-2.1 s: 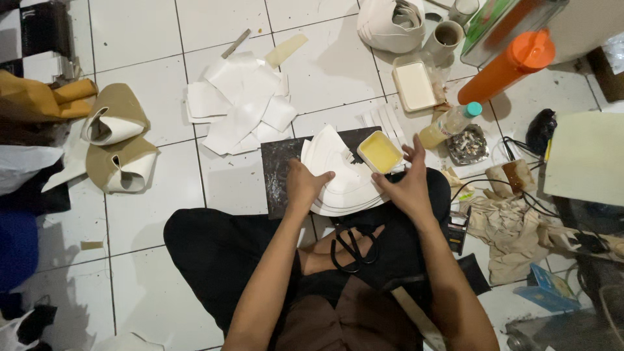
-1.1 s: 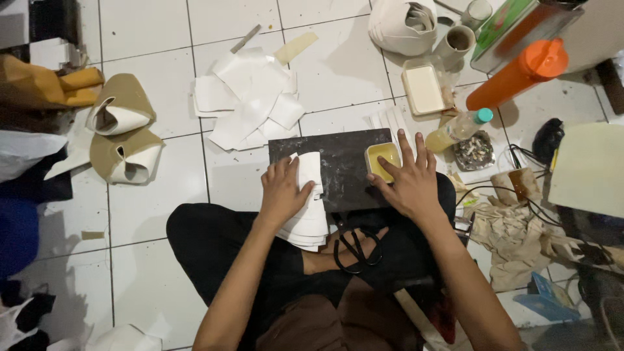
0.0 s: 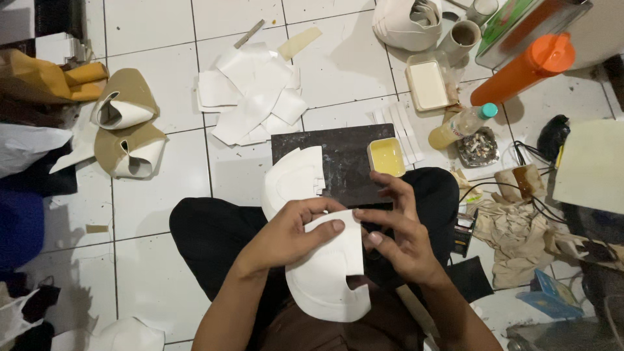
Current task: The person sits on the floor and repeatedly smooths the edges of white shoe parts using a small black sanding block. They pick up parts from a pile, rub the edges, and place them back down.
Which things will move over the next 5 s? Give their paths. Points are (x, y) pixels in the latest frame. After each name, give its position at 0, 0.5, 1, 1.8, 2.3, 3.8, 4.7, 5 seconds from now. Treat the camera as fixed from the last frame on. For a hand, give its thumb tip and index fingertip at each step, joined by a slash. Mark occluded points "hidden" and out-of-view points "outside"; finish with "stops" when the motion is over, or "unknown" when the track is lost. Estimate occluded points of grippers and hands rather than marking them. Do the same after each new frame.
white curved shoe part: (329, 268) (325, 263) (333, 261) (317, 262) (314, 285) (316, 193) (313, 217) (313, 215)
left hand: (344, 228)/(353, 220) (346, 232)/(348, 237) (339, 213)/(339, 225) (333, 211)/(333, 219) (342, 238)/(345, 245) (280, 205)/(299, 179) (338, 249)/(337, 216) (335, 250)/(335, 210)
right hand: (372, 240)/(358, 218) (382, 239)/(366, 218) (383, 249)/(358, 232) (380, 277)/(363, 271) (409, 195)/(419, 161) (406, 212)/(435, 160) (379, 245)/(370, 218) (371, 234)/(360, 212)

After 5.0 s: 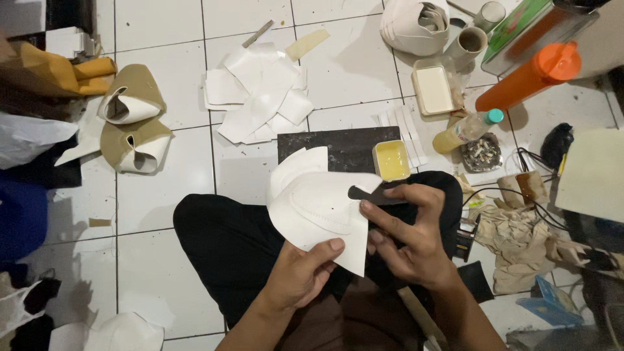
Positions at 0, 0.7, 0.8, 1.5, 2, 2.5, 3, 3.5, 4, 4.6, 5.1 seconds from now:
white curved shoe part: (320, 213) (316, 206) (314, 207) (312, 196) (323, 190) (318, 173) (341, 41) (349, 84) stops
left hand: (341, 247)/(342, 208) (340, 235)/(336, 202) (336, 229)/(327, 193) (339, 216)/(331, 186) (346, 219)/(338, 184) (338, 191)/(323, 164) (359, 59)/(357, 60) (357, 110)/(355, 114) (315, 150)/(303, 139) (322, 178)/(307, 154) (322, 190)/(327, 191)
right hand: (377, 232)/(367, 210) (378, 236)/(361, 215) (383, 243)/(357, 229) (389, 255)/(370, 247) (391, 244)/(368, 233) (403, 247)/(377, 245) (478, 207)/(483, 191) (453, 204)/(457, 185) (382, 184)/(392, 166) (391, 192)/(398, 187) (400, 199)/(400, 197)

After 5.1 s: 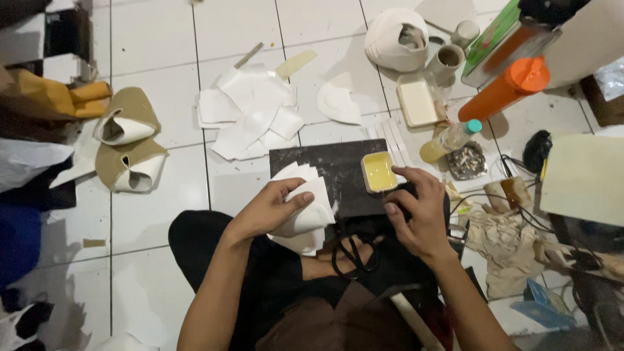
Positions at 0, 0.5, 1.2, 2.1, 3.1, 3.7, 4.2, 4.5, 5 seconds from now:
white curved shoe part: (305, 208) (322, 274) (325, 265) (318, 273) (315, 272) (306, 259) (308, 221) (263, 209) (276, 221)
left hand: (313, 206)/(318, 206) (340, 242)/(350, 239) (334, 225)/(332, 237) (319, 216)/(318, 227) (320, 220)/(317, 228) (296, 211)/(305, 210) (322, 241)/(312, 213) (290, 228)/(275, 194) (298, 240)/(288, 204)
right hand: (387, 212)/(388, 210) (368, 255)/(353, 235) (377, 258)/(352, 243) (385, 279)/(352, 269) (392, 284)/(365, 282) (344, 277)/(373, 215) (335, 245)/(389, 183) (374, 197)/(383, 173) (372, 194)/(379, 187)

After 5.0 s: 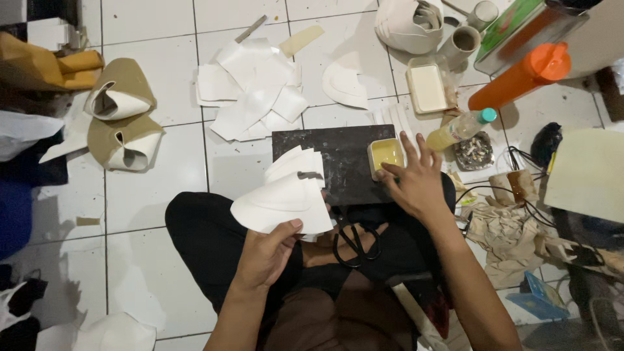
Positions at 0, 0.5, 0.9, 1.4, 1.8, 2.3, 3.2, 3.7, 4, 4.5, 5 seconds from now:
white curved shoe part: (281, 205) (294, 208) (307, 221) (308, 218) (306, 214) (303, 208) (303, 205) (314, 217) (309, 203) (316, 53) (335, 76)
left hand: (303, 226)/(294, 187) (309, 233)/(307, 198) (315, 243)/(322, 216) (317, 245)/(327, 221) (320, 236)/(323, 207) (317, 229)/(320, 199) (318, 225)/(322, 196) (325, 243)/(333, 218) (321, 226)/(327, 199) (328, 63)/(321, 64) (349, 94)/(348, 100)
right hand: (379, 179)/(386, 172) (388, 196)/(394, 190) (381, 244)/(356, 220) (377, 247)/(355, 213) (381, 254)/(352, 231) (370, 250)/(351, 236) (383, 281)/(361, 241) (388, 262)/(365, 213) (380, 284)/(356, 238) (473, 220)/(449, 196) (478, 209)/(467, 192)

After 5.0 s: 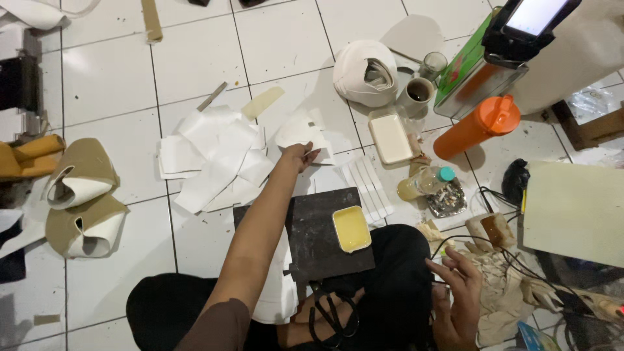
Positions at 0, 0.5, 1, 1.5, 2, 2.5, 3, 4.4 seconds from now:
white curved shoe part: (299, 132) (303, 139) (298, 147) stops
white curved shoe part: hidden hidden hidden hidden (273, 300) outside outside outside
left hand: (316, 148)/(316, 153) (317, 157)/(312, 171) (278, 223)/(266, 209) (277, 253)/(259, 234) (276, 284)/(281, 272) outside/(307, 344) outside (280, 346)/outside
right hand: (443, 291)/(432, 267) (404, 282)/(400, 257) (341, 251)/(351, 228) (350, 267)/(356, 252) (354, 277)/(362, 269) outside outside outside

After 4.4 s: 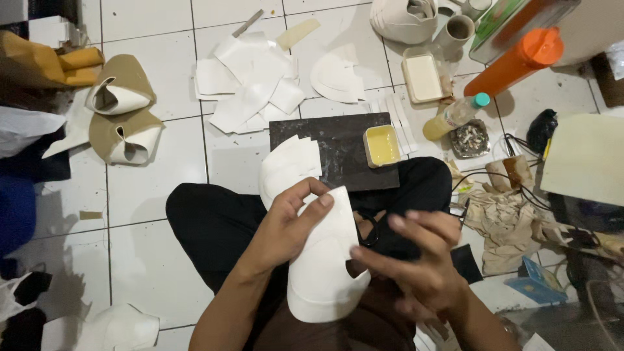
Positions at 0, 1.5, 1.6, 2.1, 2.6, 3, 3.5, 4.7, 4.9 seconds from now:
white curved shoe part: (325, 261) (268, 175) (275, 182) (284, 193) (306, 207) (305, 202) (298, 200) (299, 62) (308, 18)
left hand: (331, 202)/(329, 212) (290, 201)/(281, 173) (292, 201)/(282, 173) (306, 208)/(291, 170) (329, 225)/(318, 188) (333, 228)/(324, 192) (322, 210)/(316, 184) (317, 64)/(312, 69) (328, 28)/(318, 28)
right hand: (407, 315)/(362, 261) (372, 166)/(381, 151) (370, 161)/(378, 151) (384, 177)/(388, 165) (374, 224)/(347, 196) (377, 231)/(354, 190) (374, 253)/(342, 222) (451, 209)/(442, 177) (452, 197)/(452, 173)

